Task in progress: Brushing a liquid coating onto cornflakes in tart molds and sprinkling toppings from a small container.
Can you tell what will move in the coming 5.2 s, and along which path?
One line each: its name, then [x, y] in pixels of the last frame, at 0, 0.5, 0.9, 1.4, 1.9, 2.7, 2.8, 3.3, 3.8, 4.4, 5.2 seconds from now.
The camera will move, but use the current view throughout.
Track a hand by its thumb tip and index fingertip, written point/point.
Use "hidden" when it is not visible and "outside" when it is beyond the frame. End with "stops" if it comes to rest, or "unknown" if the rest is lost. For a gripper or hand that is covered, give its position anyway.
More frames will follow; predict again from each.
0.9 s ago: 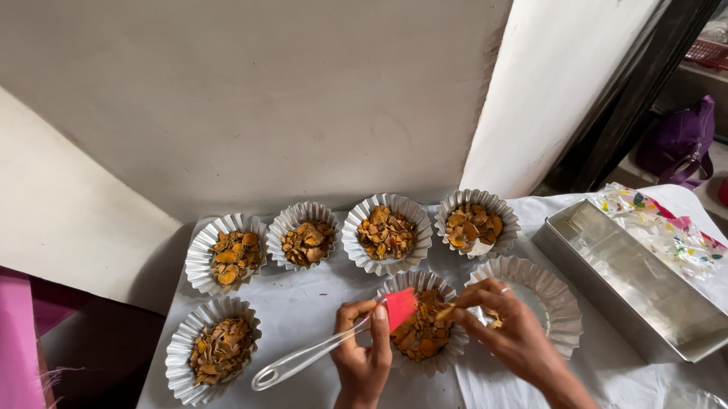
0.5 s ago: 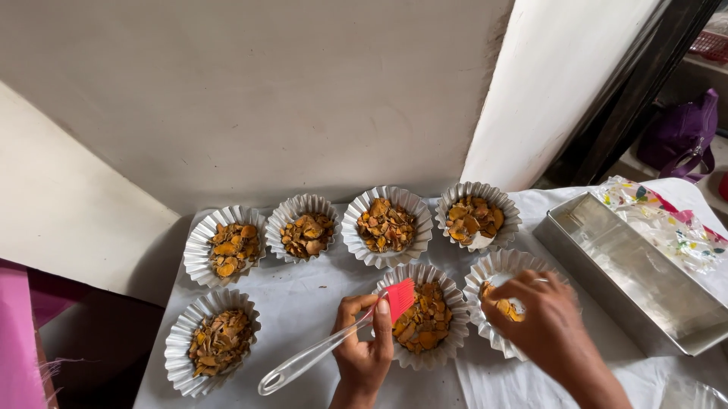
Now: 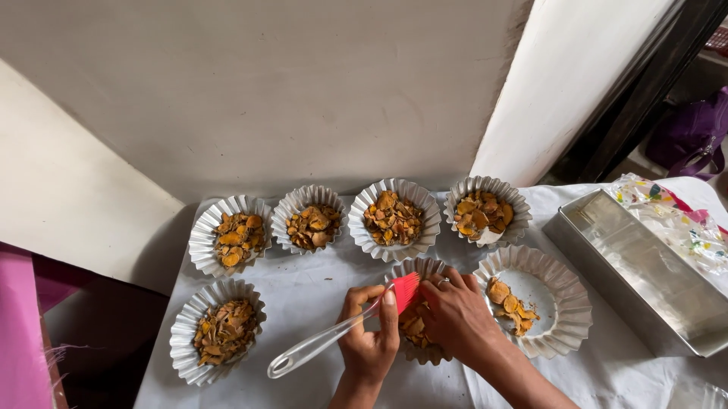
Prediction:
red silicone brush with clear handle: [347, 325] [389, 330] [381, 332] [365, 329] [367, 325] [375, 336] [363, 334] stops
round orange flake: hidden [445, 285] [479, 299] [521, 316] [521, 316] hidden hidden hidden hidden hidden hidden
small yellow-orange flake: hidden hidden hidden hidden hidden [450, 291] [473, 291] hidden hidden hidden hidden
left hand: [387, 297]/[384, 293] [417, 310]/[413, 306] [418, 309]/[412, 304] [401, 301]/[392, 294] [398, 302]/[391, 295] [405, 314]/[399, 307] [392, 308]/[386, 302] [380, 303]/[373, 299] [384, 310]/[378, 306] [381, 304]/[376, 299] [381, 309]/[375, 306]
right hand: [419, 307]/[425, 300] [458, 291]/[454, 282] [503, 295]/[508, 288] [432, 333]/[447, 332] [422, 325]/[435, 320] [460, 295]/[456, 296] [479, 298]/[475, 298] [450, 302]/[457, 288] [416, 308]/[417, 309] [496, 313]/[504, 319] [421, 286]/[418, 282]

